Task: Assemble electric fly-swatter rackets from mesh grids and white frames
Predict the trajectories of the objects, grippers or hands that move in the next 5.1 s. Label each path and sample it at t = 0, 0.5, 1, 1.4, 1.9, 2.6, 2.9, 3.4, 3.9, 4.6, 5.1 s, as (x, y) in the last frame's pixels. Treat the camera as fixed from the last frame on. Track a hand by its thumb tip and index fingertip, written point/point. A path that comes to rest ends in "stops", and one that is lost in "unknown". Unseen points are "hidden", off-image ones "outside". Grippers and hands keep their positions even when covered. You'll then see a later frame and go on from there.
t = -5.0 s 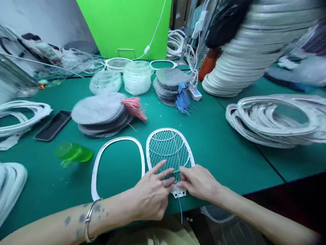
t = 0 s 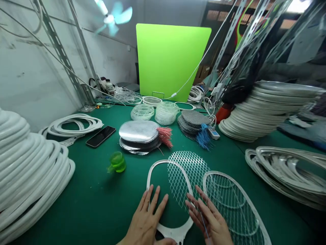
coarse metal mesh with blue wire: (188, 180) (174, 192) (170, 193) (170, 190) (169, 189) (168, 187) (168, 188) (168, 187) (167, 187) (167, 188) (167, 191)
left hand: (170, 243)/(168, 197) (144, 193)/(141, 174) (145, 188)/(145, 179) (166, 194)/(168, 179) (162, 194)/(166, 180) outside outside outside outside/(190, 243) outside/(190, 234) (164, 160)/(162, 158)
right hand: (199, 195)/(197, 189) (180, 202)/(178, 199) (171, 201)/(173, 199) (172, 202)/(169, 201) (186, 229)/(182, 240) (169, 212)/(161, 189) (169, 212)/(161, 189) (170, 212)/(161, 188) (176, 198)/(175, 178) (174, 202)/(173, 179) (175, 202)/(174, 179)

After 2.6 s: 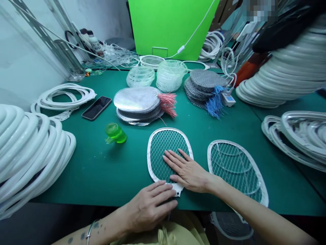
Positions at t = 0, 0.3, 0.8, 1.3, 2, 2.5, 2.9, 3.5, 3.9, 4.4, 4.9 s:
left hand: (169, 213)/(180, 204) (168, 211)/(179, 204) (175, 212)/(181, 206) (183, 209)/(189, 203) (191, 216)/(190, 198) (166, 131)/(164, 128) (163, 129)/(162, 129) (157, 144)/(156, 142) stops
right hand: (171, 177)/(162, 158) (171, 177)/(162, 158) (171, 178)/(163, 157) (178, 166)/(178, 147) (176, 168)/(175, 148) (176, 169)/(176, 149) (176, 170)/(176, 148) (186, 158)/(189, 148) (185, 150)/(187, 146) (189, 147)/(187, 147) (187, 148)/(189, 145)

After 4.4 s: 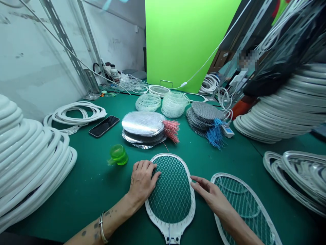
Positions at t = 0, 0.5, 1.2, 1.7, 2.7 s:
left hand: (158, 171)/(157, 167) (159, 171)/(159, 166) (159, 172)/(160, 167) (159, 173)/(160, 167) outside
right hand: (191, 179)/(189, 177) (189, 180)/(191, 175) (187, 177)/(187, 172) (196, 184)/(193, 178) (173, 215)/(164, 189)

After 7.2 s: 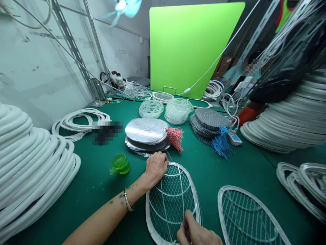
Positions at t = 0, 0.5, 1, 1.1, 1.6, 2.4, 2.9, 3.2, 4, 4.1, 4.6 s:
translucent ribbed plastic spacer: (174, 199) (173, 195) (176, 195) (174, 199) (178, 209) (176, 207) (172, 199) stops
left hand: (167, 161)/(166, 162) (167, 160)/(168, 161) (168, 162)/(171, 162) (168, 160)/(170, 161) outside outside/(174, 244) (160, 215)/(165, 187) (170, 221)/(171, 188) (151, 135)/(147, 127) (151, 134)/(148, 126) (152, 124)/(146, 120)

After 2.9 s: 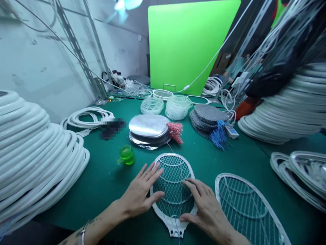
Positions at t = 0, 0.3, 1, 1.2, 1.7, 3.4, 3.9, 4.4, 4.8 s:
fine silver mesh with red wire: (149, 125) (149, 125) (149, 126) (149, 126) (149, 125) (184, 199) (184, 196) (183, 194) (182, 193)
left hand: (163, 197)/(167, 174) (172, 202)/(172, 176) (153, 130)/(149, 124) (153, 130)/(150, 123) (154, 120)/(148, 117) (165, 190)/(178, 182) (187, 186)/(185, 169) (191, 190)/(185, 169) (189, 189)/(188, 170)
right hand: (181, 215)/(183, 188) (195, 209)/(192, 188) (164, 123)/(167, 119) (165, 124)/(167, 121) (164, 115)/(168, 114) unknown

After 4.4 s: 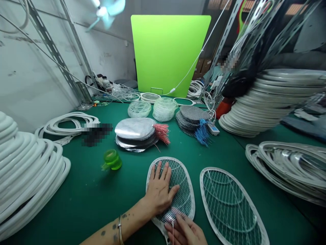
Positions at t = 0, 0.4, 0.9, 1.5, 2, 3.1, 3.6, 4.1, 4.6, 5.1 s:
white racket frame half with mesh and ribs: (231, 207) (231, 207) (231, 207) (231, 207) (231, 207) (231, 207) (221, 195) (181, 197) (173, 194) (170, 191)
left hand: (178, 187)/(172, 168) (176, 186)/(175, 168) (164, 187)/(168, 167) outside outside (166, 186)/(166, 168) (167, 186)/(167, 170) (164, 179)/(163, 176) (153, 174)/(154, 175) (150, 176)/(150, 176)

